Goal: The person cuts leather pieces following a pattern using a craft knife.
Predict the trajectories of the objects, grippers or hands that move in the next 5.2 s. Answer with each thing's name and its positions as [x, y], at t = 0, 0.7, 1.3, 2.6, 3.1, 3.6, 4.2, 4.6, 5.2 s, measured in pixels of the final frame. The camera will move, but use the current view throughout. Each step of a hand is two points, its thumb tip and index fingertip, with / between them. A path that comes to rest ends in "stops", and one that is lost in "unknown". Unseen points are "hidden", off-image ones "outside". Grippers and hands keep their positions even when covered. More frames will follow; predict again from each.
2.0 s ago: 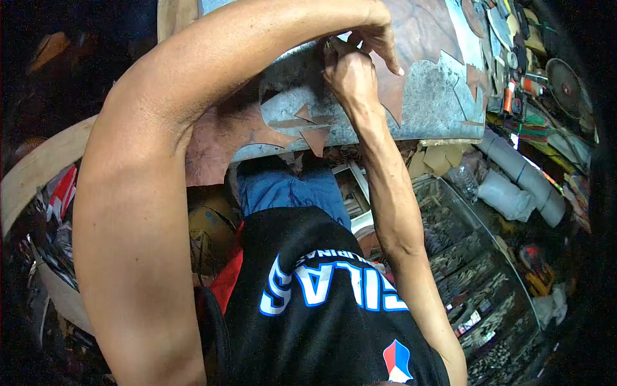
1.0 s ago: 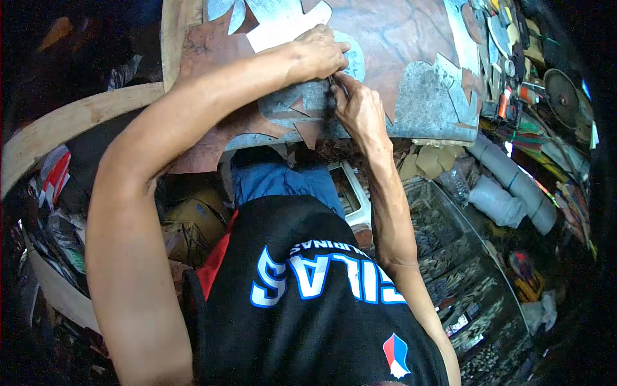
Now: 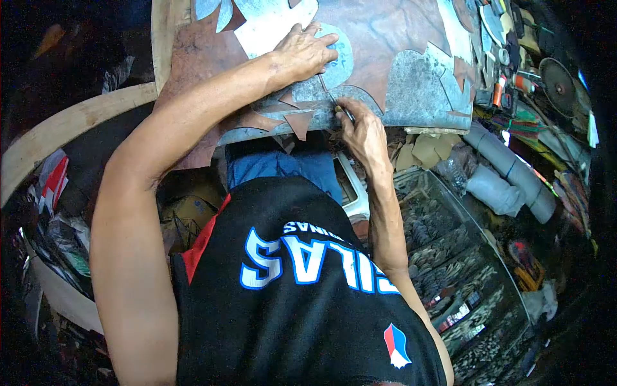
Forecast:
craft knife with metal handle: [339, 106] [331, 22] [341, 25] [361, 68] [361, 87] [350, 96] [302, 121] [299, 125] [332, 63]
half-moon pattern, gray with tan back: [334, 56] [334, 56] [334, 56] [334, 56] [334, 56] [334, 56] [334, 56] [334, 56] [334, 42]
large brown leather hide: [384, 27] [384, 27] [384, 27] [384, 27] [384, 27] [384, 27] [384, 27] [384, 27] outside
left hand: [321, 67]/[327, 56] [319, 77]/[326, 47] [318, 77]/[327, 48] [322, 77]/[334, 48] [325, 75]/[342, 52] [326, 73]/[346, 60] [330, 74]/[344, 59] [330, 74]/[340, 57] [320, 26]/[322, 8]
right hand: [343, 113]/[341, 101] [340, 23]/[331, 16] [351, 28]/[340, 22] [364, 71]/[362, 65] [360, 85]/[361, 82] [349, 91]/[352, 90] [322, 99]/[322, 105] [316, 101]/[318, 109] [332, 60]/[357, 45]

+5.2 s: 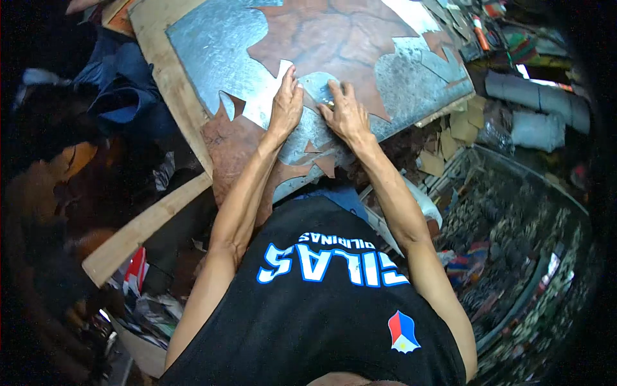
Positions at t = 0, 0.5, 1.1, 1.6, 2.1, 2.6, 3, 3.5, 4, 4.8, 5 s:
craft knife with metal handle: [326, 106] [364, 79] [364, 76] [427, 51] [420, 10] outside [433, 21] [408, 15] [406, 21] [409, 53] [382, 60]
half-moon pattern, gray with tan back: [319, 88] [355, 61] [353, 61] [355, 73] stops
large brown leather hide: [328, 39] [357, 38] [344, 27] [343, 22] [333, 26] stops
single half-moon brown leather piece: hidden hidden hidden [400, 49] outside outside outside hidden hidden hidden hidden
stack of half-moon brown leather pieces: outside outside outside outside outside outside outside [390, 18] [388, 17] [402, 106] [380, 120]
left hand: [300, 84]/[294, 67] [305, 71]/[294, 72] [288, 77]/[282, 73] [346, 88]/[338, 76] [333, 86]/[314, 75] [343, 67]/[321, 57] outside [392, 24]/[385, 17] [391, 23]/[386, 18] [397, 106]/[389, 101] [376, 124]/[369, 119]
right hand: [325, 103]/[336, 81] [357, 78]/[365, 65] [359, 80]/[362, 65] [422, 52]/[415, 43] outside outside [424, 7]/[416, 7] [406, 19]/[395, 1] [407, 25]/[395, 9] [405, 56]/[395, 46] [371, 75]/[350, 48]

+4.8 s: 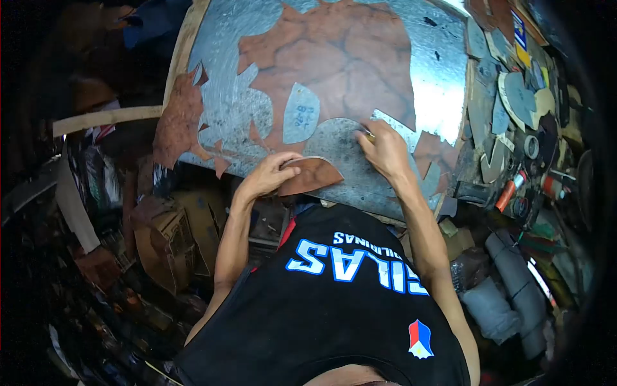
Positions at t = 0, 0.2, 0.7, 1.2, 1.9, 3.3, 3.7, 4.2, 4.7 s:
craft knife with metal handle: [368, 135] [329, 122] [326, 112] [359, 164] [347, 188] [337, 210] [342, 217] [358, 220] [375, 174]
half-moon pattern, gray with tan back: [301, 113] [298, 115] [298, 119] [325, 152] [324, 171] [357, 156] [339, 166] [350, 172] [384, 118]
stack of half-moon brown leather pieces: [309, 175] [275, 169] [234, 139] [235, 128] [285, 99] [298, 98] [328, 141] [342, 149] [346, 114]
left hand: [299, 170]/[303, 160] [261, 169]/[265, 160] [219, 143]/[223, 133] [219, 131]/[225, 116] [268, 105]/[276, 83] [280, 105]/[284, 82] [307, 142]/[322, 123] [329, 146]/[339, 130] [330, 115]/[335, 96]
right hand: [357, 134]/[362, 119] [303, 126]/[307, 90] [293, 128]/[295, 95] [318, 172]/[340, 144] [322, 187]/[340, 165] [355, 161]/[332, 154] [343, 178]/[323, 179] [359, 188]/[340, 181] [401, 141]/[397, 140]

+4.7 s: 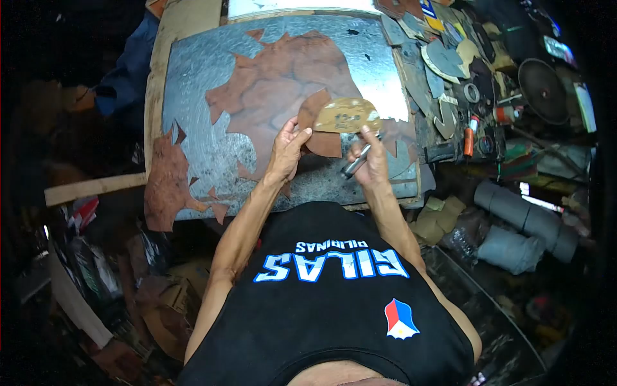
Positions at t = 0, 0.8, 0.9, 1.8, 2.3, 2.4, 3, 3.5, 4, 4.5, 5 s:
craft knife with metal handle: [359, 160] [342, 145] [328, 149] [343, 156] [345, 139] [347, 142] [390, 102] [400, 101] [410, 99] [431, 77] [425, 84]
half-moon pattern, gray with tan back: [347, 117] [303, 137] [303, 138] [300, 133] [323, 128] [325, 115] [370, 81] [374, 80] [385, 67] [416, 51] [431, 56]
stack of half-moon brown leather pieces: [319, 123] [302, 137] [303, 137] [300, 135] [324, 128] [325, 116] [371, 79] [375, 79] [385, 67] [416, 52] [432, 56]
left hand: [306, 128]/[303, 114] [289, 146]/[297, 127] [289, 149]/[296, 131] [290, 138]/[288, 133] [319, 109]/[321, 105] [316, 103]/[317, 101] [352, 60]/[356, 67] [353, 59]/[358, 69] [370, 69]/[364, 66] [354, 86]/[346, 75] [352, 90]/[345, 79]
right hand: [368, 126]/[364, 128] [332, 143]/[337, 119] [322, 149]/[327, 123] [325, 137]/[334, 125] [334, 137]/[335, 128] [340, 135]/[344, 117] [386, 100]/[386, 76] [394, 95]/[391, 78] [404, 77]/[400, 74] [428, 56]/[424, 53] [434, 62]/[422, 53]

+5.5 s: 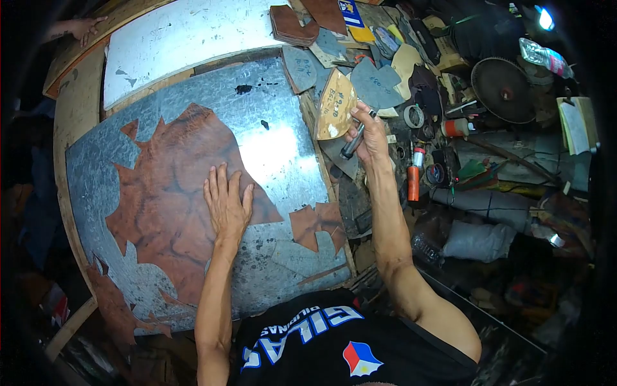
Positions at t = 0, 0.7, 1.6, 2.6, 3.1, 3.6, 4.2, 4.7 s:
craft knife with metal handle: [357, 138] [355, 135] [329, 85] [295, 74] [314, 96] [306, 99] [319, 112] [279, 171]
half-moon pattern, gray with tan back: [335, 105] [336, 100] [300, 150] stops
stack of half-moon brown leather pieces: [334, 105] [333, 101] [300, 152] stops
leather stack topped with gray pattern: [300, 69] [300, 69] [300, 69] [274, 84] [280, 100] [277, 92] [281, 124] [241, 140]
right hand: [355, 110]/[351, 103] [354, 105]/[346, 98] [311, 86]/[328, 76] [292, 80]/[291, 68] [300, 98]/[307, 76] [297, 101]/[299, 79] [301, 120]/[299, 113] [263, 161]/[267, 145]

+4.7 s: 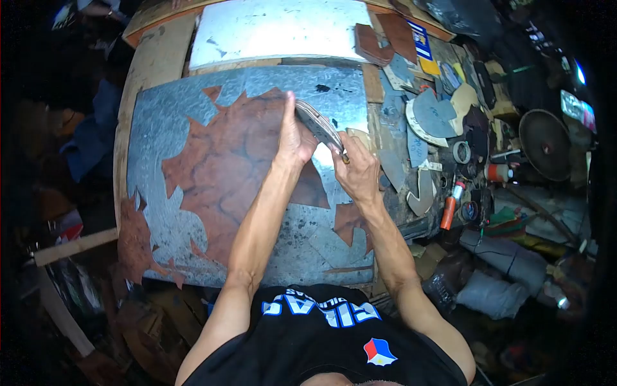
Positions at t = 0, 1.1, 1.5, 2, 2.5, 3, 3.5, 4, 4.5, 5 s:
craft knife with metal handle: [344, 157] [339, 166] [337, 174] [334, 172] [335, 176] [333, 178] [332, 179] [333, 182] stops
leather stack topped with gray pattern: [319, 124] [305, 150] [307, 151] [305, 153] [308, 156] [307, 157] stops
left hand: [290, 94]/[312, 104] [297, 109]/[301, 120] [295, 108]/[305, 124] [293, 111]/[302, 127] [296, 115]/[303, 130] [294, 115]/[304, 132] [293, 115]/[304, 129] [294, 116]/[305, 131] [294, 120]/[304, 133] [291, 120]/[302, 136]
right hand: [333, 146]/[340, 134] [318, 161]/[316, 153] [320, 164]/[315, 151] [320, 163]/[316, 152] [324, 166]/[315, 155] [316, 169]/[313, 157] [315, 170]/[314, 151] [314, 173]/[317, 152] [306, 181]/[317, 154] [308, 179]/[317, 154]

